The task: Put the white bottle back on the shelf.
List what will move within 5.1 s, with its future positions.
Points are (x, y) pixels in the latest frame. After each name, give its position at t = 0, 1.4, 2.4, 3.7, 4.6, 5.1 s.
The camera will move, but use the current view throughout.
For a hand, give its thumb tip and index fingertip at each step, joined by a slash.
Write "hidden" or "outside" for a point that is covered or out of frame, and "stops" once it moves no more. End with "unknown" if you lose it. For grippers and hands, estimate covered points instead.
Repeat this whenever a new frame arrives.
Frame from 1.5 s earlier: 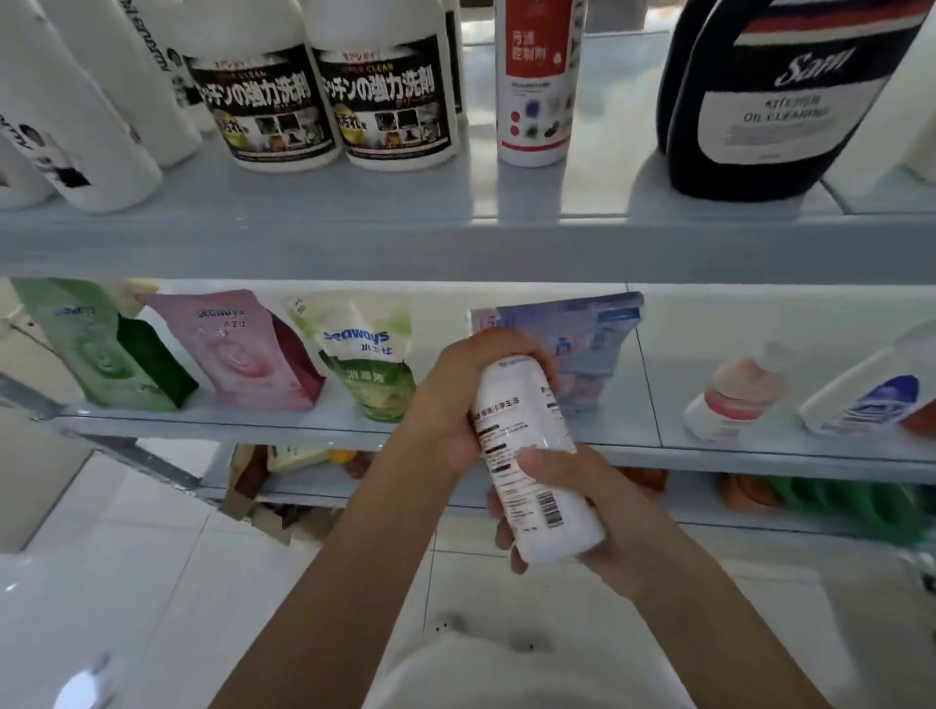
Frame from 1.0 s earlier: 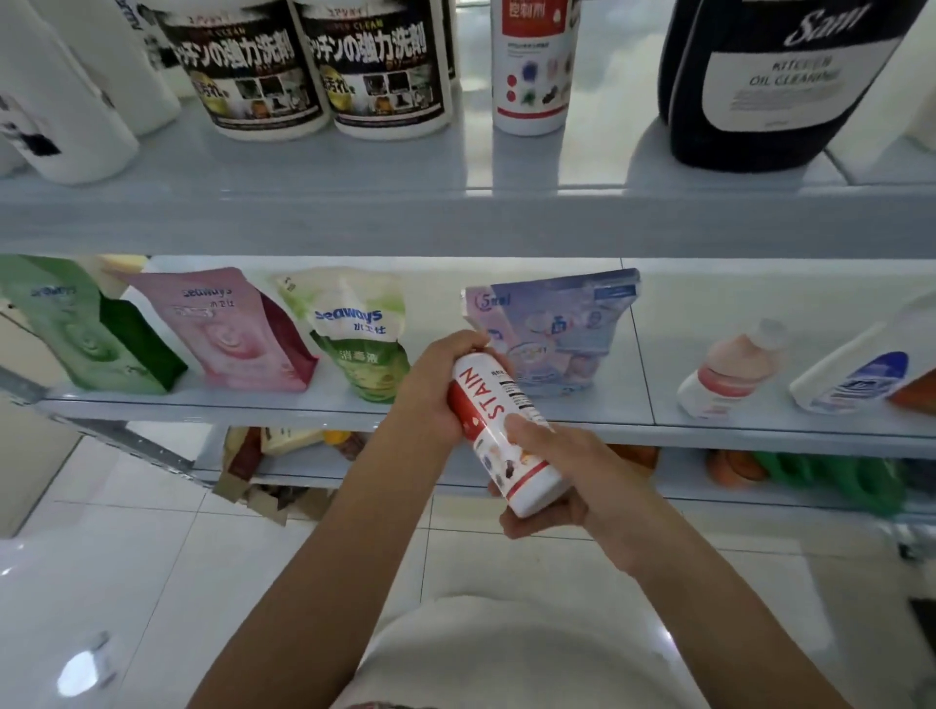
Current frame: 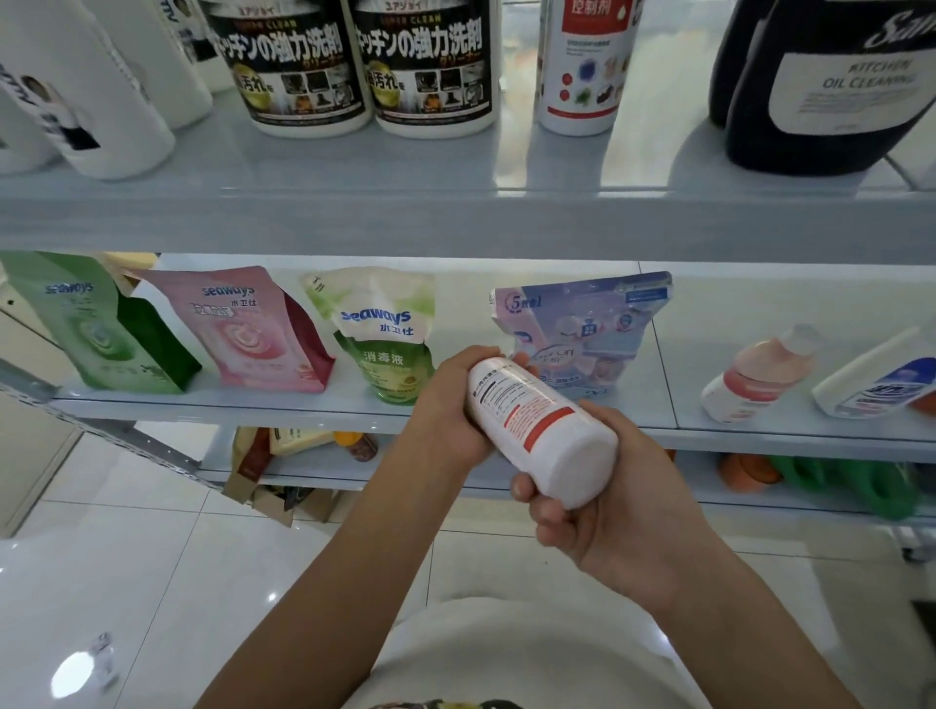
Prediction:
white stain remover bottle with red cap: (537, 425) (485, 357) (500, 73) (506, 61) stops
white stain remover bottle with red cap: (585, 41) (585, 41) (585, 41) (531, 371) (491, 403) (490, 424)
left hand: (515, 353)/(529, 362) (470, 257)/(479, 229) (515, 106)/(466, 12) (547, 281)/(552, 298) (497, 330)/(494, 337) (509, 309)/(504, 327)
right hand: (561, 403)/(496, 433) (494, 346)/(471, 372) (573, 85)/outside (502, 401)/(524, 358) (445, 472)/(483, 421) (489, 450)/(415, 456)

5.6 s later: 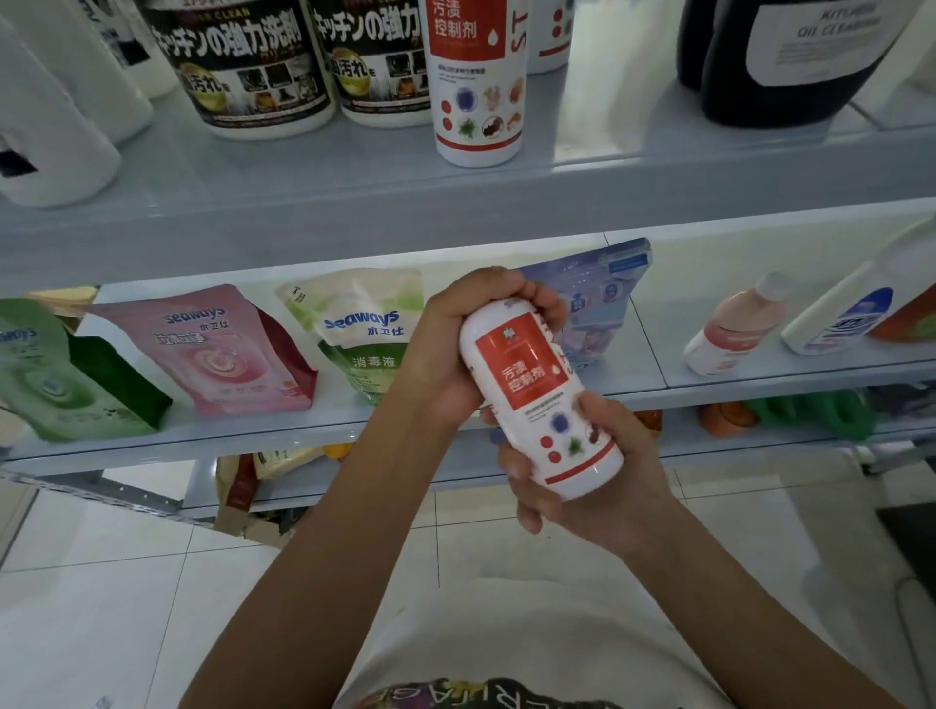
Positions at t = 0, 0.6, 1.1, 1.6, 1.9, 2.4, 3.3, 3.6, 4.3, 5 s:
white stain remover bottle with red cap: (475, 51) (475, 51) (475, 51) (475, 51) (475, 51) (475, 51) (480, 46) (470, 49) (466, 46) (497, 44)
white stain remover bottle with red cap: (535, 392) (521, 396) (566, 354) (594, 346) (606, 331) (657, 200) outside outside stops
white stain remover bottle with red cap: (550, 23) (550, 23) (550, 23) (550, 23) (550, 23) (550, 23) (550, 23) (550, 23) outside hidden
left hand: (526, 287)/(532, 302) (520, 306)/(517, 315) (559, 320)/(552, 298) (577, 328)/(583, 260) (635, 357)/(596, 237) (677, 233)/(639, 70) (490, 118)/(443, 20) (480, 118)/(428, 20) (470, 120)/(419, 11) (497, 130)/(461, 31)
right hand: (555, 398)/(467, 420) (527, 399)/(515, 398) (586, 362)/(531, 375) (618, 401)/(550, 361) (541, 406)/(585, 332) (613, 328)/(637, 211) (560, 82)/(609, 3) outside outside unknown

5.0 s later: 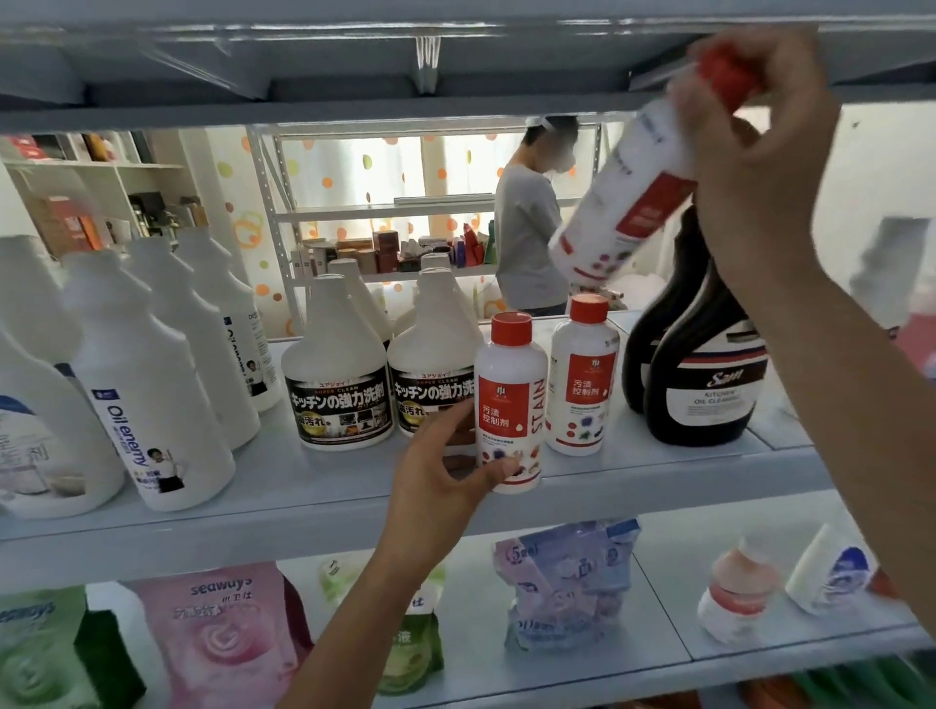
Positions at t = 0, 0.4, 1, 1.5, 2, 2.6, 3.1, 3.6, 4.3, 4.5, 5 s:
white stain remover bottle with red cap: (510, 405) (544, 404) (547, 389) (528, 368) (525, 364) (524, 342) stops
white stain remover bottle with red cap: (582, 377) (582, 377) (599, 355) (577, 317) (573, 340) stops
white stain remover bottle with red cap: (643, 178) (685, 486) (639, 501) (611, 456) (601, 466) (615, 609) (615, 632) (630, 663) (631, 643) (624, 629) (613, 605)
left hand: (515, 461)/(489, 399) (556, 464)/(524, 404) (574, 444)/(528, 387) (566, 411)/(516, 371) (553, 414)/(508, 368) (590, 583)/(649, 639) outside/(605, 641) (614, 636)/(660, 656) (663, 670)/(734, 703) (639, 623)/(663, 656) (603, 590)/(664, 624)
right hand: (683, 81)/(705, 67) (661, 368)/(649, 352) (591, 393)/(581, 381) (566, 364)/(554, 372) (578, 365)/(566, 359) (639, 497)/(629, 503) (600, 554)/(602, 583) (637, 537)/(657, 570) (609, 517)/(626, 541) (601, 523)/(608, 538) (607, 513)/(614, 537)

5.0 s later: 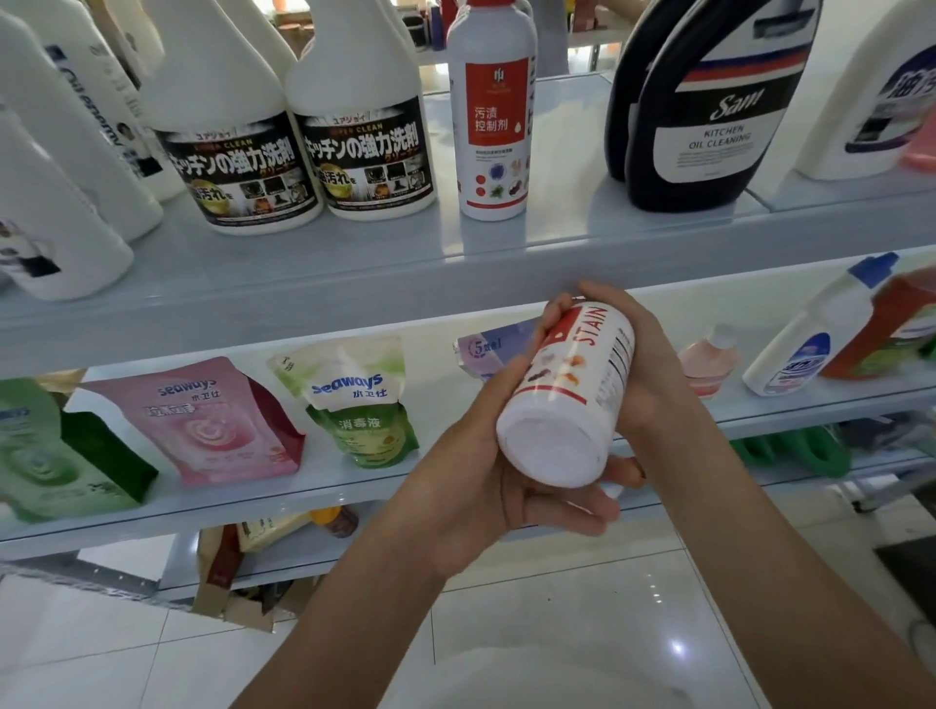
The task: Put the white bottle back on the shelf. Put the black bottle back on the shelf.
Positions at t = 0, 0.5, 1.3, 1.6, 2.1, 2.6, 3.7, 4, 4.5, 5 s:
white stain remover bottle with red cap: (570, 387) (564, 370) (554, 274) (534, 222) (509, 137) (505, 127) (510, 108) (509, 105) (505, 106) (501, 107)
left hand: (541, 351)/(607, 386) (512, 364)/(553, 385) (543, 364)/(545, 320) (538, 336)/(516, 249) (528, 241)/(473, 157) (521, 162)/(480, 94) (447, 47)/(493, 68) (447, 50)/(493, 71) (437, 62)/(487, 87) (514, 271)/(473, 238)
right hand: (564, 285)/(568, 308) (587, 263)/(590, 278) (590, 279)/(548, 173) (512, 268)/(556, 113) (505, 208)/(525, 129) (507, 161)/(529, 93) (536, 41)/(483, 81) (526, 44)/(479, 77) (546, 70)/(493, 102) (675, 136)/(792, 67)

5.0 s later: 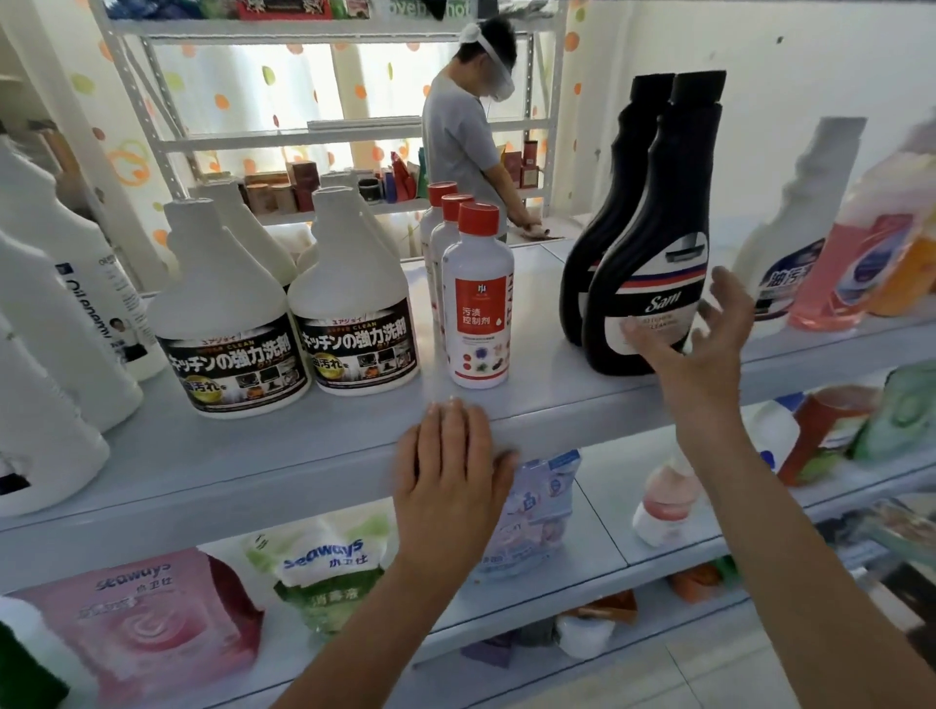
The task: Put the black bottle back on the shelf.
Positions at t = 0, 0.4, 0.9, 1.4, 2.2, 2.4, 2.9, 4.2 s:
black Sam kitchen cleaner bottle: (658, 251) (668, 254) (779, 348) (860, 544) (863, 519) (823, 529) (853, 518) (835, 498)
black screw cap: (699, 88) (714, 86) (879, 181) hidden hidden hidden (814, 411) (871, 393)
left hand: (498, 434)/(457, 406) (504, 429)/(466, 405) (651, 423)/(641, 398) (852, 401)/(815, 430) (812, 363)/(815, 394) (765, 371)/(789, 403) (861, 373)/(860, 402) (870, 414)/(828, 357)
right hand: (620, 321)/(696, 273) (620, 336)/(663, 282) (811, 474)/(767, 407) (836, 637)/(768, 574) (897, 614)/(702, 555) (857, 648)/(717, 505) (791, 594)/(786, 531) (764, 560)/(749, 493)

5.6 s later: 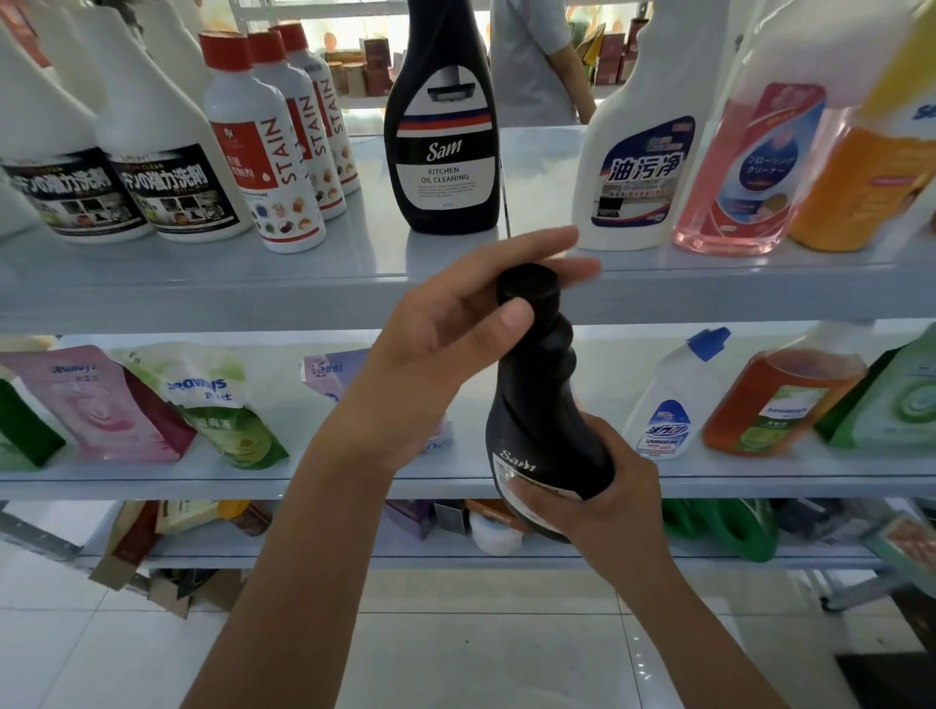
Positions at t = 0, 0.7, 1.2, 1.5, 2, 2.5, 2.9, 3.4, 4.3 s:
black Sam kitchen cleaner bottle: (544, 417) (568, 418) (561, 421) (549, 420) (516, 424) (521, 416) (519, 413) (500, 405) (505, 409)
black screw cap: (528, 288) (502, 292) (559, 299) (549, 288) (510, 286) (528, 278) (524, 271) (480, 261) (499, 259)
left hand: (546, 309)/(562, 248) (526, 291)/(546, 248) (567, 326)/(568, 270) (536, 302)/(556, 276) (496, 279)/(513, 268) (510, 289)/(530, 257) (508, 283)/(528, 252) (498, 271)/(490, 243) (486, 257)/(472, 216)
right hand: (507, 481)/(547, 418) (521, 478)/(554, 419) (514, 479)/(557, 417) (515, 497)/(538, 420) (491, 510)/(510, 424) (495, 478)/(500, 434) (493, 483)/(504, 424) (467, 489)/(492, 412) (488, 496)/(501, 419)

